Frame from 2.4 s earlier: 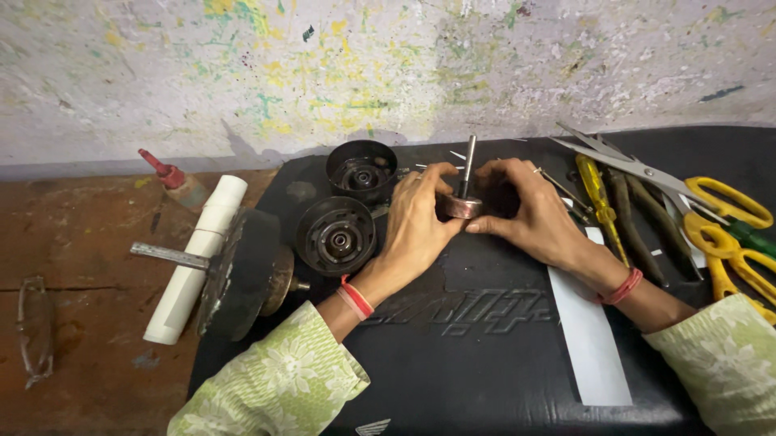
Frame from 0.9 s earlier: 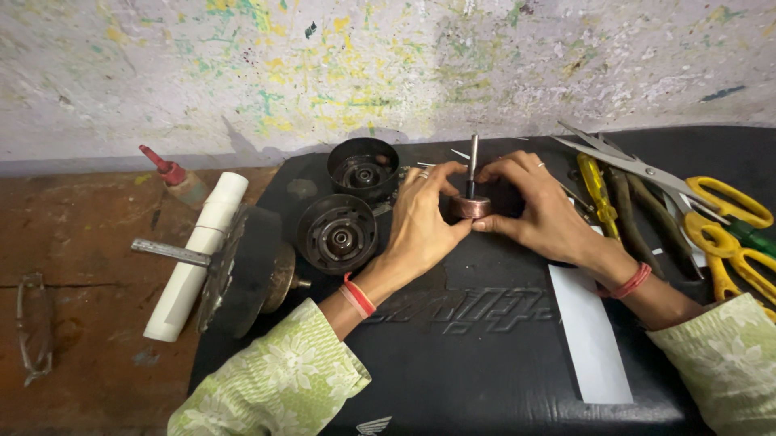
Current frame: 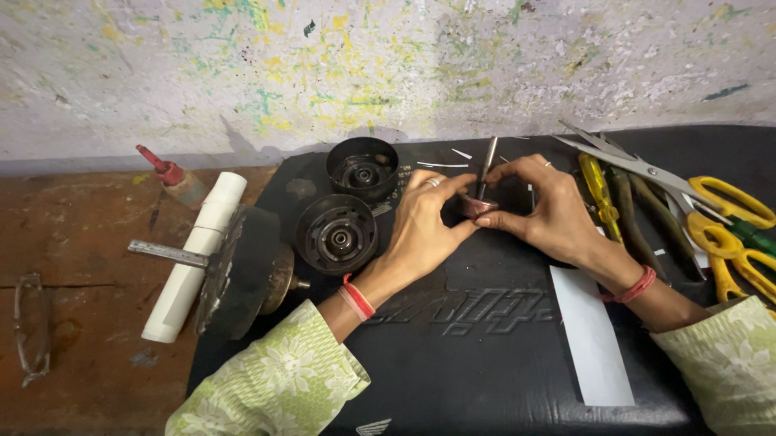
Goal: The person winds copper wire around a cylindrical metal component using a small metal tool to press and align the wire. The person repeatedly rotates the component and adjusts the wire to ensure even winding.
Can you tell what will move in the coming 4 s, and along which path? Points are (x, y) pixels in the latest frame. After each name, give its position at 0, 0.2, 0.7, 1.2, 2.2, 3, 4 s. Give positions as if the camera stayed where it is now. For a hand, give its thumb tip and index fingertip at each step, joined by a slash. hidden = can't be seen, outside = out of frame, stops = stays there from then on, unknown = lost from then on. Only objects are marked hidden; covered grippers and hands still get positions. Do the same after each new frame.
copper-coloured cylindrical rotor with steel shaft: (478, 206) (478, 206) (477, 209) (480, 205) (463, 194) stops
left hand: (478, 222)/(473, 181) (480, 221)/(475, 180) (487, 229)/(473, 182) (484, 213)/(479, 182) (474, 215)/(461, 169) stops
right hand: (484, 223)/(492, 178) (484, 223)/(493, 180) (495, 200)/(497, 158) (518, 177)/(514, 147) (607, 129)/(607, 119) (576, 181)/(576, 168) (540, 164)/(544, 171)

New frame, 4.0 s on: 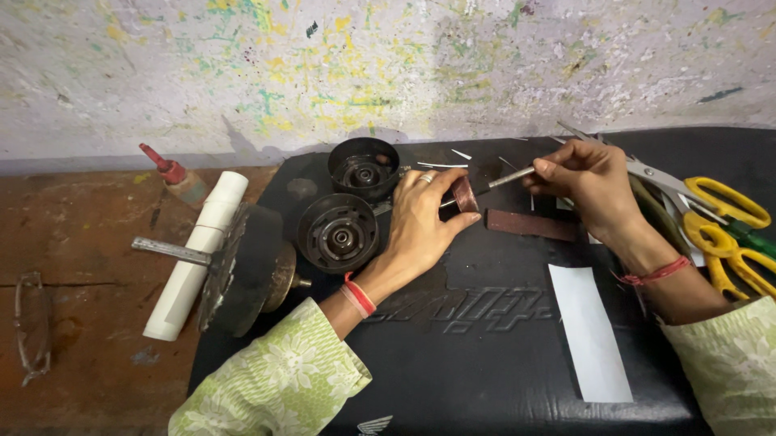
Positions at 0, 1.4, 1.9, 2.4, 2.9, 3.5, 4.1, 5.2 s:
right hand: (539, 163)/(543, 170) (534, 186)/(530, 166) (528, 185)/(529, 166) (533, 179)/(530, 161) (539, 175)/(535, 160) (537, 179)/(533, 163) (540, 180)/(533, 164) (515, 199)/(512, 180)

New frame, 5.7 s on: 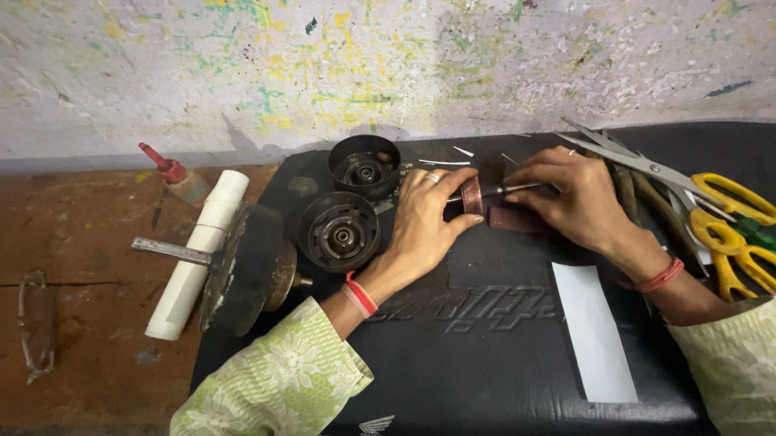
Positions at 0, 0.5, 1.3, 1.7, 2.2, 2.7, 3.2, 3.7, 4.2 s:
copper-coloured cylindrical rotor with steel shaft: (472, 196) (473, 198) (472, 199) (476, 197) (484, 190) (479, 183) (486, 188) (497, 191) (496, 193)
left hand: (478, 221)/(470, 172) (478, 223)/(474, 172) (478, 223)/(474, 172) (477, 222)/(473, 172) (472, 210)/(457, 163) (459, 195)/(452, 190) (483, 209)/(462, 183) (465, 213)/(465, 185) (467, 213)/(461, 196)
right hand: (514, 199)/(512, 180) (513, 203)/(511, 183) (507, 204)/(506, 184) (514, 208)/(515, 183) (524, 212)/(521, 194) (513, 225)/(517, 214) (508, 206)/(493, 165) (501, 212)/(499, 162) (518, 193)/(518, 180)

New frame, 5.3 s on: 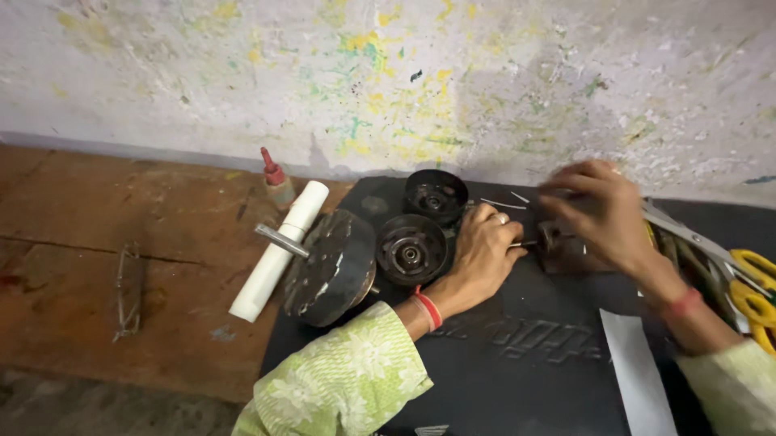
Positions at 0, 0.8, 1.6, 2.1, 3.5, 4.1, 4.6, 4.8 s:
left hand: (523, 252)/(518, 238) (514, 241)/(506, 224) (530, 248)/(521, 227) (521, 246)/(517, 228) (521, 243)/(519, 227) (520, 245)/(520, 229) (517, 238)/(516, 222) (517, 237)/(515, 222)
right hand: (546, 204)/(546, 186) (442, 174)/(438, 170) (588, 230)/(582, 214) (583, 234)/(583, 220) (586, 233)/(585, 221) (585, 236)/(582, 224) stops

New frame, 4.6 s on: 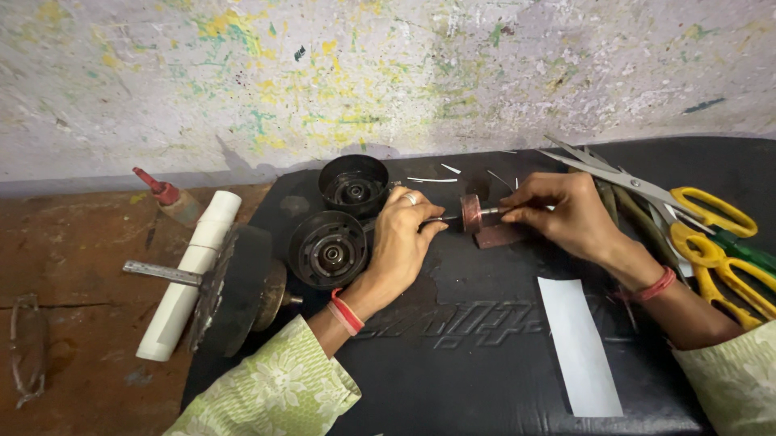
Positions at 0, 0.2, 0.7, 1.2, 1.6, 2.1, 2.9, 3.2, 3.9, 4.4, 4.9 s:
left hand: (445, 226)/(442, 210) (445, 225)/(441, 210) (449, 228)/(440, 189) (465, 238)/(453, 190) (468, 238)/(455, 188) (469, 240)/(455, 190) (469, 242)/(461, 192) (471, 243)/(465, 191) (470, 241)/(464, 194) (471, 241)/(465, 193) (469, 236)/(459, 188)
right hand: (509, 218)/(505, 205) (509, 218)/(508, 206) (504, 218)/(502, 202) (505, 224)/(505, 206) (505, 218)/(505, 206) (502, 217)/(506, 205) (495, 225)/(499, 207) (487, 229)/(487, 210) (503, 225)/(504, 210) (522, 222)/(519, 208) (535, 213)/(553, 191)

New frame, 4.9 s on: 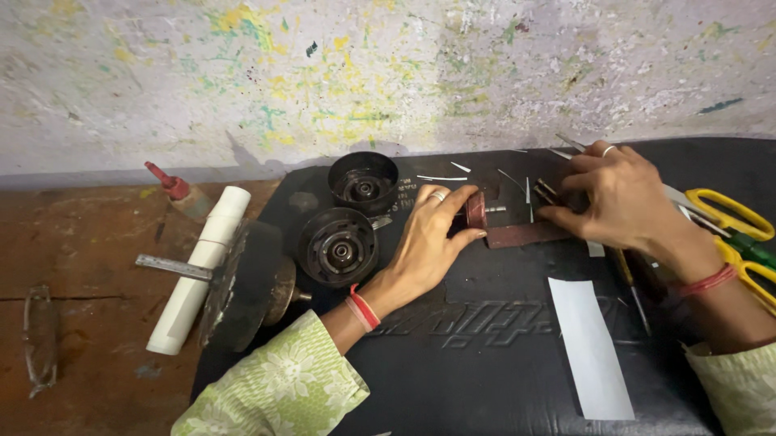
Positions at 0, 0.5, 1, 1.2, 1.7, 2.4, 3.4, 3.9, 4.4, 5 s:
reddish-brown sandpaper strip: (527, 234) (531, 229) (538, 208) (515, 206) (502, 212) (502, 222) (499, 222) (517, 193) (519, 190) (495, 214)
right hand: (548, 214)/(567, 192) (520, 248)/(520, 233) (557, 193)/(527, 182) (520, 215)/(510, 202) (499, 232)/(496, 195) (523, 224)/(512, 207) (508, 226)/(505, 207) (519, 200)/(522, 175) (520, 197)/(522, 165) (504, 226)/(500, 198)

